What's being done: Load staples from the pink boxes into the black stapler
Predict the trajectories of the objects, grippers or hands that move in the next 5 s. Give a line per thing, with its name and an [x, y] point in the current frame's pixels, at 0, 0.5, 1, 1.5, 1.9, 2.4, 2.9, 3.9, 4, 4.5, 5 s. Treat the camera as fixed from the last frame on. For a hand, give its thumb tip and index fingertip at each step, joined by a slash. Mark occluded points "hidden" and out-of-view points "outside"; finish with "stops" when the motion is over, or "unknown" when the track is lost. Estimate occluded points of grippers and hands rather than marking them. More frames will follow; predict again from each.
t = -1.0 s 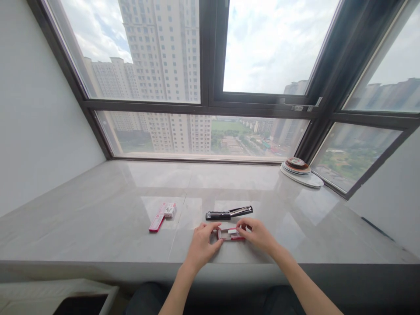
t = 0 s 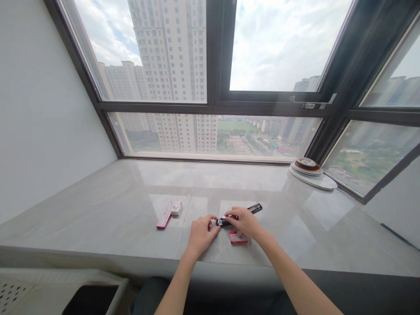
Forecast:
black stapler: [236, 217] [235, 218] [236, 218] [235, 218] [235, 218] [234, 218] [237, 219] [241, 220] [247, 220] [238, 231] [235, 228]
pink staple box: [239, 237] [239, 237] [239, 237] [239, 237] [239, 237] [239, 237] [239, 237] [239, 237] [237, 237] [227, 235] [230, 236]
left hand: [219, 228]/[218, 222] [219, 226]/[218, 219] [224, 222]/[225, 221] [224, 223]/[224, 220] [224, 224]/[225, 221] [224, 224]/[224, 221] [224, 227]/[223, 221] [221, 233]/[235, 221] [231, 245]/[251, 242] [225, 245]/[227, 219] [173, 217]/[164, 210]
right hand: [227, 218]/[226, 218] [229, 217]/[228, 215] [228, 216]/[230, 221] [230, 215]/[231, 220] [228, 215]/[229, 221] [228, 217]/[230, 222] [247, 219]/[250, 224] [237, 216]/[240, 215] [242, 214]/[245, 215] [240, 225]/[236, 220] [243, 221]/[241, 217]

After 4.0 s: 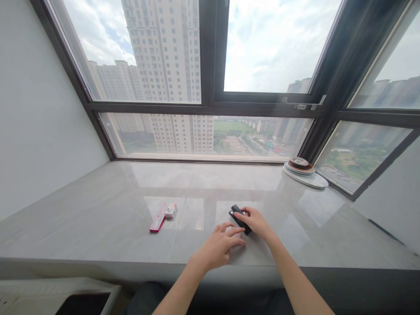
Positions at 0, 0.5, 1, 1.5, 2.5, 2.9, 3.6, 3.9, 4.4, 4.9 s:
black stapler: [240, 220] [231, 231] stops
pink staple box: [230, 237] [220, 236] [222, 237] [222, 237] [222, 237] [222, 237] [222, 237] [222, 237] [225, 242] [225, 243]
pink staple box: [157, 224] [157, 224] [157, 223] [193, 233] [223, 235] [223, 235] [223, 235] [223, 235] [224, 239] [224, 239]
pink staple box: [163, 210] [163, 210] [163, 210] [163, 210] [161, 222] [221, 231] stops
small white patterned box: [171, 211] [171, 211] [171, 211] [171, 211] [171, 211] [171, 211] [185, 211] [213, 219] [218, 219] [220, 218]
left hand: [224, 246]/[245, 242] [218, 246]/[221, 220] [165, 220]/[156, 213] [195, 241]/[195, 224] [163, 228]/[165, 217] [221, 244]/[220, 225] [187, 206]/[185, 206] [214, 213]/[213, 215] [219, 215]/[220, 218] [219, 215]/[221, 218]
right hand: [236, 214]/[239, 215] [233, 225]/[230, 221] [237, 222]/[235, 217] [234, 224]/[233, 219] [235, 223]/[231, 222] [235, 224]/[231, 222] [228, 243]/[237, 224] [226, 246]/[225, 228] stops

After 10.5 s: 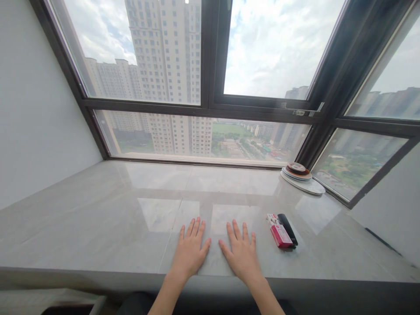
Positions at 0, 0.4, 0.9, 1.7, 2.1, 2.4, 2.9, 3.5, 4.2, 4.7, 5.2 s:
black stapler: [288, 230] [288, 230] [288, 230] [288, 230] [282, 226] [244, 230] [218, 231] [232, 238] [232, 238] [233, 238] [209, 232]
pink staple box: [282, 243] [282, 243] [282, 243] [280, 243] [280, 243] [237, 242] [202, 239] [197, 236] [197, 236] [198, 234] [204, 249]
pink staple box: [282, 239] [282, 239] [282, 239] [280, 239] [280, 238] [237, 238] [202, 235] [177, 225] [175, 222] stops
pink staple box: [282, 234] [282, 234] [282, 234] [280, 233] [280, 233] [237, 233] [202, 229] [177, 221] [159, 240] [156, 241] [156, 241]
small white patterned box: [272, 220] [272, 220] [272, 220] [270, 219] [269, 219] [235, 219] [204, 215] stops

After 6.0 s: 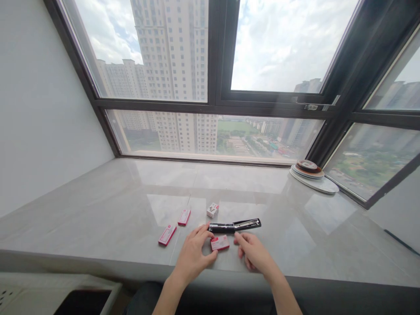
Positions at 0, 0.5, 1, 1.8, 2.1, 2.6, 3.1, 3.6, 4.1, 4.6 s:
pink staple box: [220, 243] [225, 245] [217, 244] [216, 245] [216, 245] [214, 245] [217, 242] [217, 247] [217, 247] [233, 246]
left hand: [213, 251]/[215, 241] [213, 252]/[215, 240] [212, 252]/[215, 241] [212, 252]/[214, 241] [212, 253]/[214, 242] [213, 252]/[214, 240] [212, 250]/[214, 241] [212, 252]/[214, 243] [212, 252]/[214, 244] [214, 245]/[211, 249]
right hand: [237, 232]/[236, 243] [233, 234]/[235, 235] [213, 225]/[214, 228] [218, 223]/[218, 228] [216, 224]/[215, 228] [209, 223]/[209, 227] [215, 241]/[215, 246] [215, 245]/[214, 247] [220, 244]/[220, 248] [247, 242]/[248, 250]

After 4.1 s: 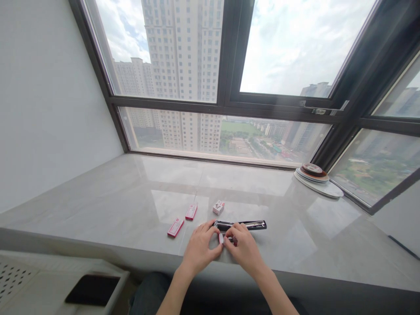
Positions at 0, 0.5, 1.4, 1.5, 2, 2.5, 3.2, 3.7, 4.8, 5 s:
black stapler: [240, 226] [240, 226] [239, 223] [239, 221] [230, 223] [235, 222] [241, 227] [226, 226] [186, 211] [187, 212]
pink staple box: [225, 240] [240, 240] [235, 239] [235, 239] [237, 240] [192, 229] hidden hidden hidden hidden
pink staple box: [192, 212] [192, 212] [192, 212] [192, 212] [192, 212] [192, 212] [201, 210] hidden hidden hidden
small white patterned box: [219, 207] [219, 207] [219, 207] [219, 207] [219, 207] [219, 207] [219, 207] [216, 216] [180, 205] [180, 204]
left hand: [220, 244]/[222, 236] [223, 238]/[220, 241] [227, 232]/[227, 224] [227, 231]/[226, 223] [234, 236]/[232, 232] [196, 228]/[194, 228] [210, 219]/[209, 203] [217, 226]/[221, 218] [178, 210]/[182, 204] [179, 210]/[181, 203]
right hand: [228, 237]/[228, 241] [253, 237]/[253, 244] [257, 222]/[254, 220] [253, 220]/[251, 218] [226, 222]/[229, 219] [233, 222]/[237, 220] [237, 222]/[237, 223] [226, 223]/[222, 217] [186, 209]/[186, 207] [194, 208]/[196, 204]

